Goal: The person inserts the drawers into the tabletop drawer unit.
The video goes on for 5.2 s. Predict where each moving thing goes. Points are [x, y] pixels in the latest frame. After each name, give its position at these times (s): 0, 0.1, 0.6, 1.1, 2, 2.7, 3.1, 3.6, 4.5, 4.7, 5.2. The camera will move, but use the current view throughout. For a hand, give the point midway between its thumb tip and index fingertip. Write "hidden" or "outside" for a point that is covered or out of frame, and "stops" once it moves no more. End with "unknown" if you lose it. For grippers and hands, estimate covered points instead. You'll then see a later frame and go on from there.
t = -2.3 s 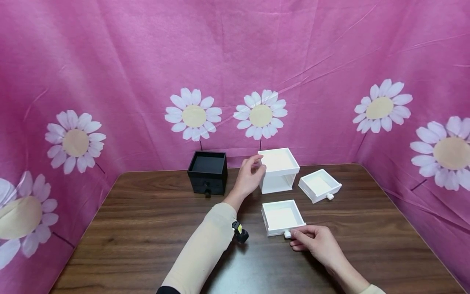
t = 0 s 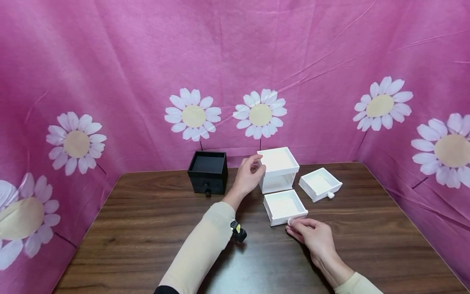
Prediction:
small white drawer with knob: [285, 207] [285, 206] [285, 201] [285, 198] [283, 197] [283, 194] [281, 191] [281, 189] [279, 187] stops
right hand: [297, 224] [297, 222] [296, 215] [296, 213] [294, 211] [293, 208] [291, 204] [291, 202] [288, 195] [287, 193] [285, 189]

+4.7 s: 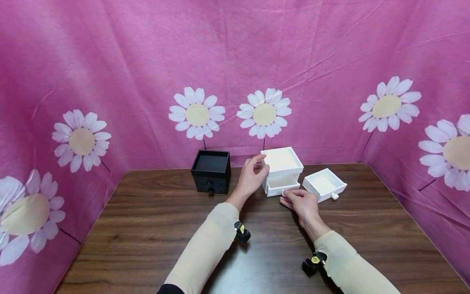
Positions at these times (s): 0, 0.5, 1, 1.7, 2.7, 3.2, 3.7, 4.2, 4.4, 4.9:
right hand: [290, 194] [289, 190] [292, 192] [307, 196] [339, 202] [348, 202] [348, 199] [345, 197] stops

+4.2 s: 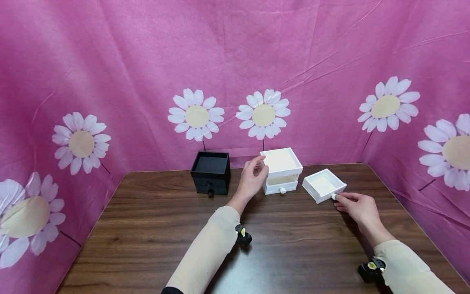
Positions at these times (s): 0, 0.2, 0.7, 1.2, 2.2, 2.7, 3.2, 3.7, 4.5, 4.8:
small white drawer with knob: [324, 185] [324, 185] [324, 185] [325, 186] [330, 190] [327, 192] [323, 193] [317, 193] [306, 194] [303, 193]
right hand: [345, 198] [343, 197] [342, 198] [338, 199] [344, 204] [342, 206] [338, 206] [331, 207] [320, 207] [315, 206]

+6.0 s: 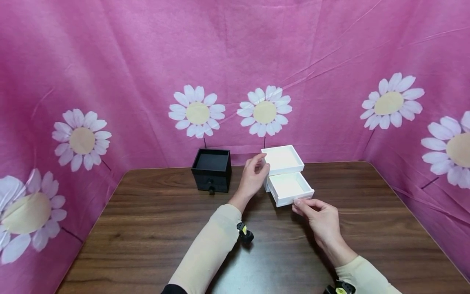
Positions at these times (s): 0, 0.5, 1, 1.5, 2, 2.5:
small white drawer with knob: [290, 188] [290, 186] [288, 183] [287, 180] stops
right hand: [302, 202] [301, 200] [298, 197] [296, 193] [294, 187] [291, 183]

